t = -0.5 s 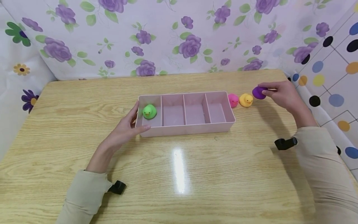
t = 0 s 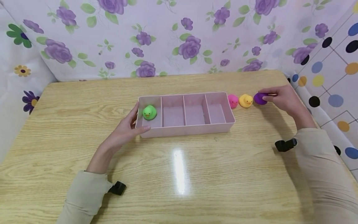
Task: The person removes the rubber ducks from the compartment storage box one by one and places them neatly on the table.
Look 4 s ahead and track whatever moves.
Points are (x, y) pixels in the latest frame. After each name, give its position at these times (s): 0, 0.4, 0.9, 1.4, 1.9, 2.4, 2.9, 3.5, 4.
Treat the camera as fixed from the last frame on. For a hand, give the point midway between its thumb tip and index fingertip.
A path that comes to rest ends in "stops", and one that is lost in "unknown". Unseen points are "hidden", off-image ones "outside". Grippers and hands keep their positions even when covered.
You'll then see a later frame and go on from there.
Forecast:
right hand: (257, 95) (257, 98) (256, 98) (259, 89) (250, 86) (233, 95) (220, 98) (205, 101) (191, 102)

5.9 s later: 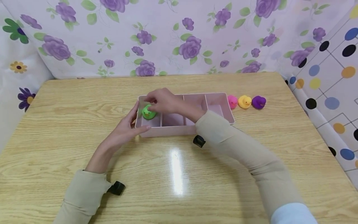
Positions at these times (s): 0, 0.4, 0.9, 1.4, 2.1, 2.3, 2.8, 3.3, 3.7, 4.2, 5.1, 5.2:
green rubber duck: (149, 112) (149, 112) (147, 112) (147, 113) (147, 112) (147, 110) (153, 104) (166, 100) (176, 98) (188, 95) (213, 93) (216, 93)
right hand: (146, 105) (144, 108) (143, 113) (143, 114) (141, 111) (141, 109) (149, 103) (162, 99) (172, 97) (184, 94) (209, 91) (212, 92)

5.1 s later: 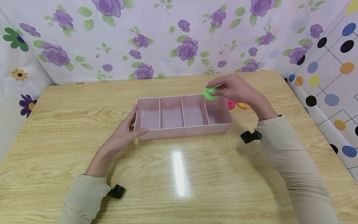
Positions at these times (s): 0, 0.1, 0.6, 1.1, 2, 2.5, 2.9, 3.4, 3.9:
green rubber duck: (210, 94) (213, 93) (224, 92) (237, 91) (258, 91) (267, 91) (272, 94) (272, 101) (272, 101)
right hand: (207, 92) (209, 92) (221, 91) (234, 89) (254, 88) (264, 86) (269, 91) (269, 97) (269, 98)

